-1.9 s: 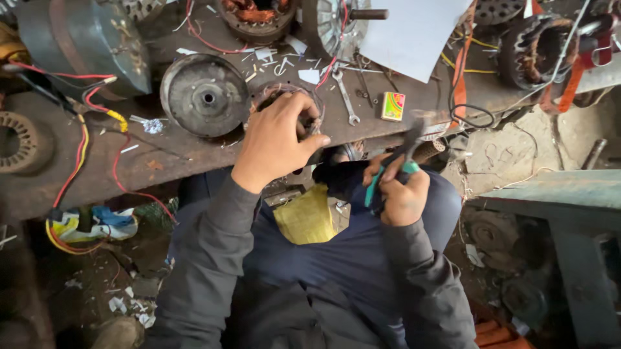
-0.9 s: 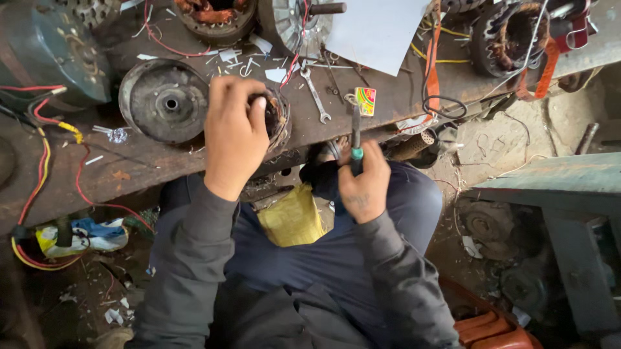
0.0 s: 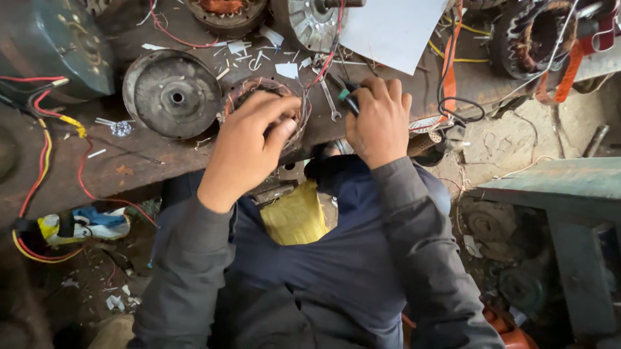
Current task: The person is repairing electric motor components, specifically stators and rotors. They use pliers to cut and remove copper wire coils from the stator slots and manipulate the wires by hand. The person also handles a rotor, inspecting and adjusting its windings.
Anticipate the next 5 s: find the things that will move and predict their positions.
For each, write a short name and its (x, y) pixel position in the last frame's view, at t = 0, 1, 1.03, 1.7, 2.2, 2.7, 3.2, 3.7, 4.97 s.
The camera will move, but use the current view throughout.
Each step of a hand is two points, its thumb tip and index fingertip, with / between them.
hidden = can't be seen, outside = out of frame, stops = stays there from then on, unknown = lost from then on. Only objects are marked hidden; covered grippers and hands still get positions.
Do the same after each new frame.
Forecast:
pliers with green and black handles: (345, 93) (333, 92) (332, 93) (327, 98) (327, 98) (327, 98) (332, 99) (330, 102) (366, 170)
red and black lead wires: (331, 53) (331, 53) (331, 53) (317, 73) (336, 66) (298, 52) (309, 62) stops
left hand: (291, 125)/(295, 103) (204, 95)/(184, 76) (206, 97)/(188, 77) (259, 169)/(247, 162) (281, 153)/(277, 144) (241, 141)/(237, 136) (222, 155)/(223, 148) (214, 161)/(201, 154) (289, 145)/(285, 140)
right hand: (351, 115)/(356, 98) (341, 99)/(343, 87) (335, 100)/(337, 88) (317, 125)/(314, 124) (357, 110)/(358, 105) (344, 108)/(342, 101) (344, 120)/(356, 106) (352, 117)/(366, 112) (336, 193)/(327, 162)

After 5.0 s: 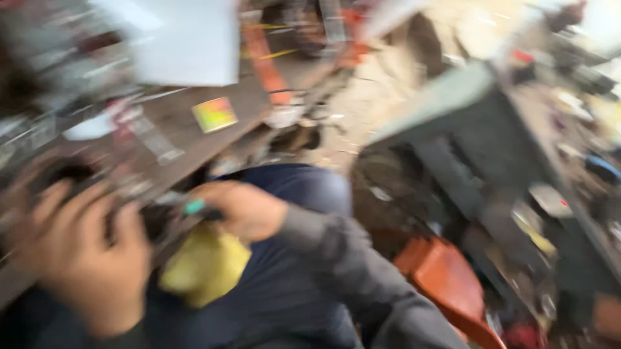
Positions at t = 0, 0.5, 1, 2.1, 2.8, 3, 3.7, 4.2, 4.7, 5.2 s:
pliers with green and black handles: (186, 208) (183, 189) (208, 203) (138, 191) (106, 221) (82, 313) outside outside outside (117, 317)
small stator with copper windings: (66, 189) (101, 181) (128, 175) (71, 217) stops
red and black lead wires: (121, 126) (121, 126) (121, 126) (203, 89) (182, 101) (186, 109) stops
short dark sleeved wire piece: hidden hidden hidden (31, 262) (39, 260) (33, 271) (49, 273) (22, 291) outside outside
right hand: (214, 229)/(187, 205) (195, 206)/(155, 178) (180, 216)/(179, 180) (198, 168)/(199, 164) (211, 197)/(204, 190) (212, 264)/(168, 259) (150, 320)/(131, 318) (153, 319)/(129, 324) (163, 315)/(140, 319) (197, 292)/(171, 282)

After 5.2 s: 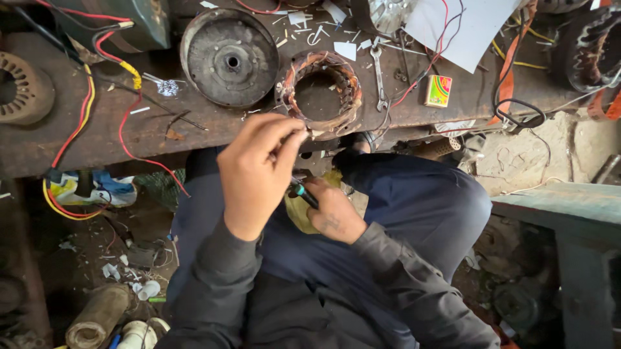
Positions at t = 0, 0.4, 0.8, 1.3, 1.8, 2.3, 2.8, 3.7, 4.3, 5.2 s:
pliers with green and black handles: (299, 189) (300, 178) (304, 177) (303, 174) (280, 197) (294, 190) (296, 199) (330, 186) (353, 174) (342, 193)
left hand: (302, 132)/(296, 119) (279, 135)/(275, 129) (279, 141)/(275, 133) (278, 139)/(278, 135) (276, 145)/(273, 137) (306, 139)/(301, 130) (294, 164)/(282, 146) (315, 180)/(311, 169) (336, 140)/(340, 131) (336, 163)/(332, 158)
right hand: (314, 211)/(300, 190) (310, 208)/(294, 180) (305, 210)/(285, 181) (299, 201)/(295, 198) (299, 214)/(288, 202) (304, 216)/(295, 203) (309, 214)/(311, 207) (348, 208)/(339, 193) (362, 199)/(352, 178) (335, 220)/(330, 213)

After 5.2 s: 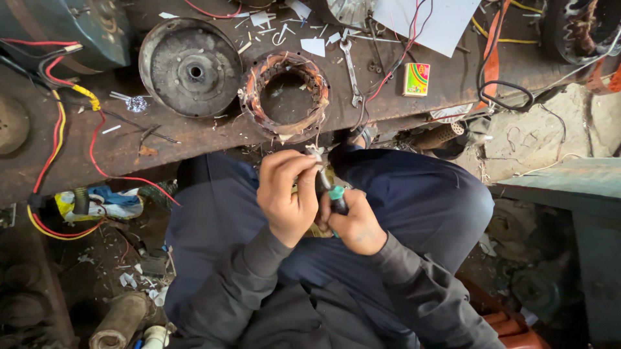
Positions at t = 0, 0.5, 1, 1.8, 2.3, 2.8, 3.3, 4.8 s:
pliers with green and black handles: (331, 191) (378, 149) (349, 64) (354, 77) stops
left hand: (314, 164)/(308, 159) (221, 195)/(198, 197) (268, 169)/(264, 162) (267, 165)/(265, 158) (283, 159)/(269, 152) (281, 145)/(272, 139) (282, 151)/(275, 142) (283, 152)/(277, 144)
right hand: (327, 219)/(320, 212) (371, 165)/(367, 152) (353, 102)/(366, 72) (311, 195)/(317, 199) (301, 193)/(310, 188) (301, 199)/(312, 191) (285, 182)/(297, 161) (284, 160)/(289, 155)

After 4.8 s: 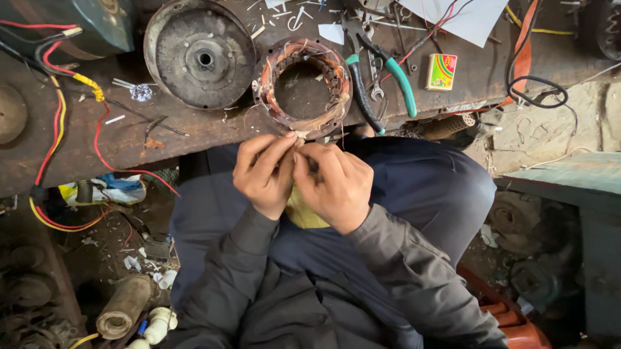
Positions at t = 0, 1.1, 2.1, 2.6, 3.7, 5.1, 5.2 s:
left hand: (293, 143)/(288, 135) (288, 143)/(280, 136) (281, 132)/(278, 138) (267, 136)/(279, 146) (281, 141)/(278, 134) stops
right hand: (294, 153)/(301, 148) (306, 141)/(315, 140) (302, 146)/(307, 141) stops

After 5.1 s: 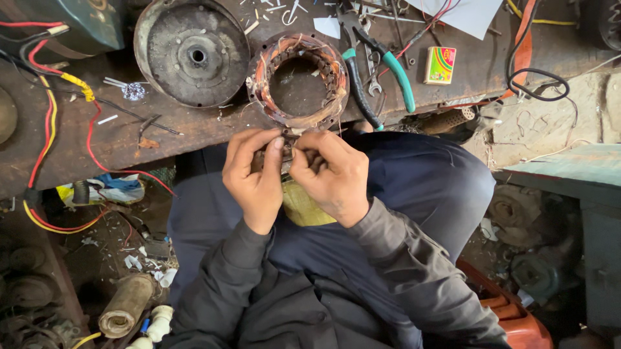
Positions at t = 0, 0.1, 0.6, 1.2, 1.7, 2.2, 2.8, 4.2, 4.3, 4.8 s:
left hand: (278, 140)/(274, 131) (277, 140)/(274, 132) (276, 145)/(271, 132) (273, 138)/(273, 141) (262, 132)/(272, 152) (273, 140)/(272, 138) (263, 138)/(279, 146) (277, 146)/(286, 151) (273, 153)/(280, 157) (229, 157)/(232, 158)
right hand: (296, 150)/(302, 144) (296, 148)/(303, 143) (295, 152)/(301, 148) (296, 155)/(301, 149) (295, 159)/(299, 152) (296, 157)/(300, 153) (293, 161)/(297, 154) (294, 216)/(297, 209) (300, 222)/(307, 213) (302, 148)/(304, 87)

